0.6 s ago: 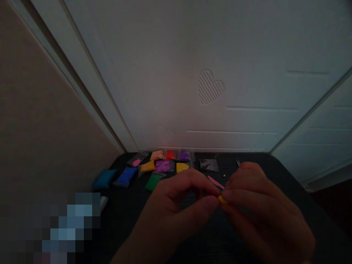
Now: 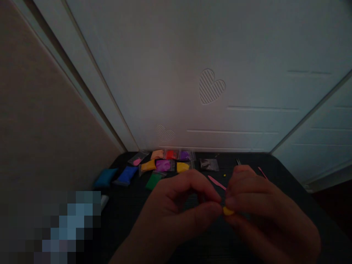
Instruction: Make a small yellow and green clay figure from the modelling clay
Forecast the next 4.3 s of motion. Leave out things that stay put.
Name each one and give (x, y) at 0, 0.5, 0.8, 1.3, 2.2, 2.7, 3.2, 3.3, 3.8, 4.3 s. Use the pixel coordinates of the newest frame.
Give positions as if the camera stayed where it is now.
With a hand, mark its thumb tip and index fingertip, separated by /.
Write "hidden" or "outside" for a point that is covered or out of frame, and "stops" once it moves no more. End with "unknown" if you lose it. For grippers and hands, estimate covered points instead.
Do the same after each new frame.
small oval piece of yellow clay: (228, 211) (228, 212) (228, 213) (232, 215) (229, 207) (228, 207) (228, 206) (228, 207) (224, 201) (224, 198)
left hand: (220, 209)/(221, 206) (226, 209)/(224, 207) (225, 210)/(223, 209) (226, 211)/(224, 208) (214, 195)/(203, 199) (214, 198)/(201, 201) (221, 207)/(212, 202) (222, 207)/(215, 201) (221, 204)/(221, 198) (217, 200)/(222, 194)
right hand: (231, 218)/(229, 210) (231, 216)/(227, 208) (232, 217)/(230, 211) (235, 217)/(233, 212) (231, 215)/(229, 205) (229, 216)/(228, 206) (231, 214)/(229, 204) (231, 215)/(229, 205) (228, 208)/(225, 196) (230, 208)/(225, 198)

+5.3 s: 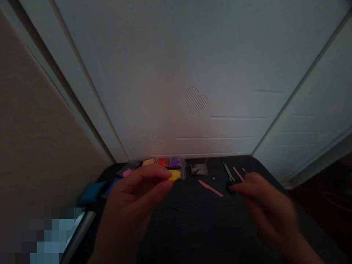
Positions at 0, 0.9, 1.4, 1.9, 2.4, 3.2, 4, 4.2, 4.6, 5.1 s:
small oval piece of yellow clay: (173, 178) (183, 186) (180, 189) (186, 193) (187, 196) (186, 193) stops
left hand: (171, 184)/(166, 176) (183, 188)/(184, 186) (180, 188)/(180, 186) (186, 195)/(187, 194) (186, 198)/(189, 196) (186, 196)/(188, 195) (186, 196)/(188, 195) (186, 196)/(188, 194) (186, 196)/(189, 195) (184, 195)/(187, 193)
right hand: (248, 204)/(234, 193) (205, 203)/(208, 209) (210, 218)/(205, 224) (209, 208)/(210, 218) (208, 207)/(215, 220) (212, 202)/(217, 214) (210, 197)/(209, 200) (204, 201)/(201, 199) (200, 202)/(197, 203) (201, 201)/(199, 200)

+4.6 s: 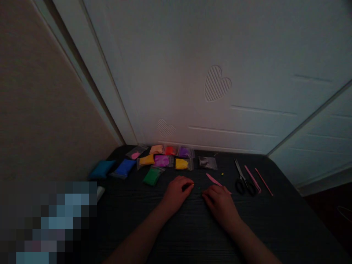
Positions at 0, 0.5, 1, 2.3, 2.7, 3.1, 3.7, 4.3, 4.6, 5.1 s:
left hand: (193, 186)/(196, 186) (191, 185)/(194, 184) (188, 187)/(190, 185) (174, 222)/(174, 213) (174, 221)/(174, 212) (174, 221)/(175, 212) (175, 219)/(175, 212) (196, 182)/(197, 179) stops
right hand: (207, 196)/(203, 195) (208, 194)/(206, 193) (210, 197)/(207, 192) (226, 210)/(224, 202) (228, 216)/(225, 214) (229, 219)/(226, 218) (222, 219)/(221, 221) (210, 200)/(214, 203) (211, 201)/(214, 204) (213, 204)/(214, 205)

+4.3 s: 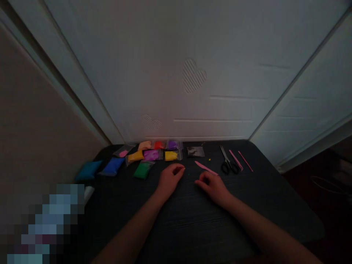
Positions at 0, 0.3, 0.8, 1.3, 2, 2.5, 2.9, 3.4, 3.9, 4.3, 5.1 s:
small oval piece of yellow clay: (184, 169) (183, 171) (183, 171) (183, 171) (182, 173) (181, 172) (182, 175) stops
right hand: (197, 183)/(201, 185) (198, 184)/(201, 186) (199, 186)/(201, 187) (200, 186)/(203, 187) (201, 188)/(199, 187) (201, 186)/(197, 182) (200, 186)/(195, 184) (203, 183)/(197, 179) (197, 193)/(201, 193) (197, 189)/(198, 190) (205, 180)/(201, 176)

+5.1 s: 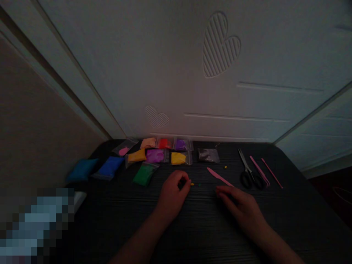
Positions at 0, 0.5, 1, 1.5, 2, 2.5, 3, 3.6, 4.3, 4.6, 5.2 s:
right hand: (222, 197)/(217, 189) (217, 203)/(217, 202) (212, 202)/(213, 202) (216, 208)/(212, 197) (217, 219)/(209, 206) (221, 222)/(212, 206) (222, 227)/(212, 212) (223, 225)/(213, 209) (222, 233)/(211, 215) (223, 231)/(211, 213) (227, 221)/(216, 208)

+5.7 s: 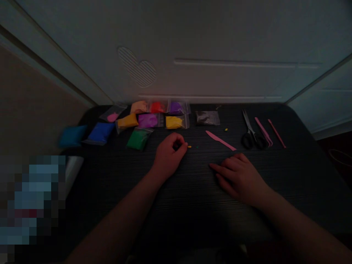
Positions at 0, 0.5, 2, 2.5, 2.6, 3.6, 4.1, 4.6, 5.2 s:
right hand: (220, 178)/(210, 167) (218, 178)/(210, 167) (219, 179)/(211, 169) (220, 173)/(215, 165) (220, 171)/(215, 164) (216, 162)/(211, 161) (214, 163)/(209, 159) (214, 164)/(209, 162) (212, 165)/(209, 163)

